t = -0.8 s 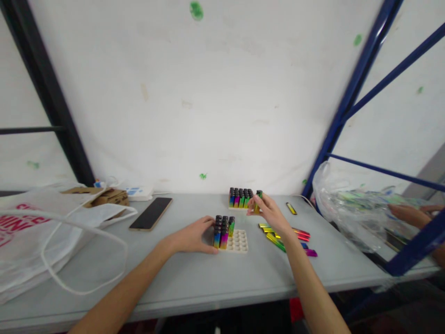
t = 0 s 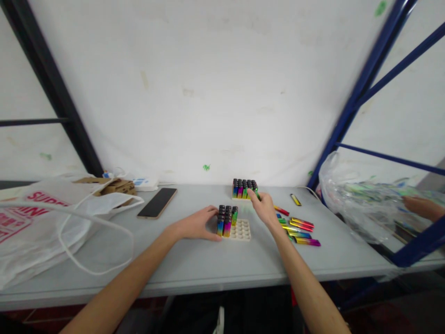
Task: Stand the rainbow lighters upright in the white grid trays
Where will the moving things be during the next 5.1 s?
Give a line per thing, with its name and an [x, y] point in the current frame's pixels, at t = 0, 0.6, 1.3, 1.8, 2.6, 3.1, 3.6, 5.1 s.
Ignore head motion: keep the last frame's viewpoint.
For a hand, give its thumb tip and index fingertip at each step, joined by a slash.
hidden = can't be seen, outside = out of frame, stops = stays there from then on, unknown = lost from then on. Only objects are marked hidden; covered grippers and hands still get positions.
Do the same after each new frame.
green and gold lighter: [257, 195] [249, 206] [240, 220] [236, 219] stops
blue and gold lighter: hidden hidden hidden [281, 218] [277, 207] [268, 198] [260, 191] [249, 197]

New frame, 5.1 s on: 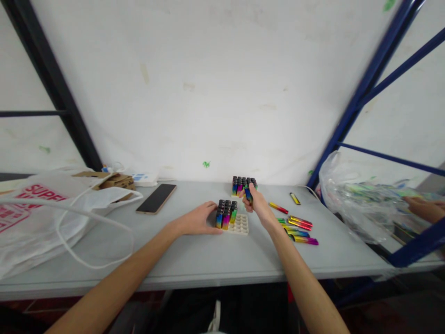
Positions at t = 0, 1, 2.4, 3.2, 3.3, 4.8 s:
blue and gold lighter: [248, 195] [234, 218] hidden hidden hidden hidden
red and gold lighter: [279, 208] [279, 208] [263, 192] [250, 199] [251, 198] [231, 223]
right hand: [247, 180]/[243, 197] [236, 217]/[239, 216] [263, 184]/[263, 190] [248, 187]/[253, 202] [248, 186]/[253, 202] [233, 223]/[238, 225]

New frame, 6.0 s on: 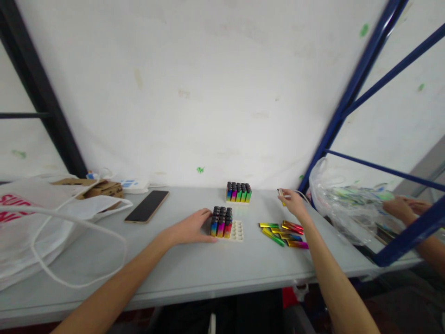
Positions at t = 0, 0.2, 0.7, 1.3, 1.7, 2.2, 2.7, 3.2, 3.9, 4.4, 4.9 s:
silver and gold lighter: [274, 198] [271, 197] [250, 199] [250, 200] [240, 211] [234, 215] stops
green and gold lighter: [268, 225] [268, 225] [268, 225] [268, 225] [268, 225] [268, 225] [268, 225] [257, 208] [254, 196] [249, 201] [245, 201]

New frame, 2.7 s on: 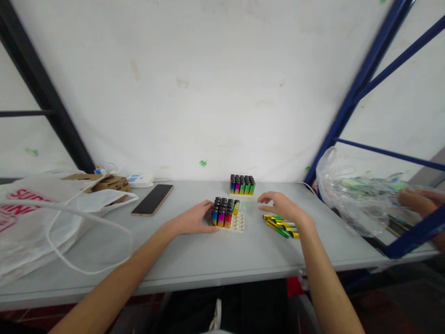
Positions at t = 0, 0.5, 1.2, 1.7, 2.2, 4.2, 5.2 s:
green and gold lighter: [272, 217] [261, 200] [257, 188] [252, 194] [248, 194] [236, 211] [236, 211]
red and gold lighter: [299, 217] [299, 217] [299, 217] [299, 217] [299, 217] [295, 215] [253, 190]
right hand: [259, 209]/[257, 205] [261, 204]/[262, 203] [251, 186]/[255, 197] [245, 191]/[249, 202] [240, 190]/[246, 200] [293, 220]/[295, 217] [250, 184]/[252, 194]

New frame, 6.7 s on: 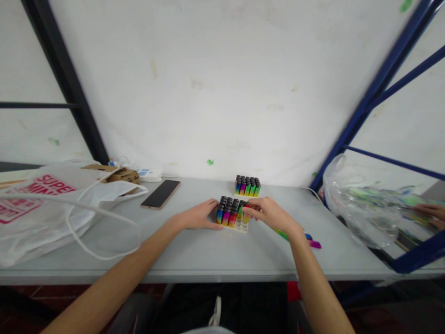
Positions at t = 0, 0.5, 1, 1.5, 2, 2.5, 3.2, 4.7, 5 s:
red and gold lighter: [284, 217] [284, 217] [284, 217] [277, 205] [273, 211] stops
green and gold lighter: [280, 231] [280, 231] [280, 231] [280, 231] [280, 231] [273, 217] [281, 187] [256, 198] [254, 196]
right hand: [242, 207]/[249, 216] [241, 215]/[248, 221] [293, 220]/[290, 218] [279, 208]/[280, 207] [277, 211]/[280, 208] [270, 220]/[272, 216] [280, 188]/[277, 188] [247, 194]/[253, 205] [245, 192]/[248, 203]

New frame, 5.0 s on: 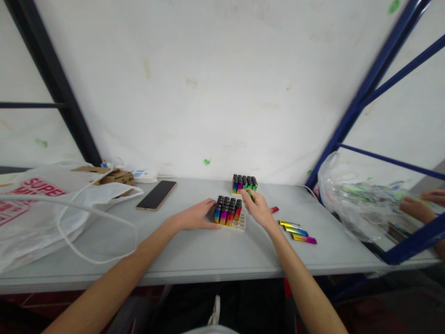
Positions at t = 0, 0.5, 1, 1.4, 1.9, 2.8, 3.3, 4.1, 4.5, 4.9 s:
red and gold lighter: [273, 211] hidden hidden hidden hidden [267, 204] [258, 189] [258, 192] [248, 214] [241, 217]
green and gold lighter: [250, 195] [244, 212] [240, 216] [239, 216] [238, 216] [237, 216] [237, 216] [237, 216] [237, 216] hidden
right hand: [241, 191]/[245, 202] [239, 209]/[251, 217] [239, 215]/[242, 217] [241, 214]/[245, 216] [239, 215]/[245, 217] [265, 205]/[265, 204] [253, 183]/[257, 197] [249, 187]/[256, 199] [243, 206]/[250, 215] [240, 220]/[241, 224]

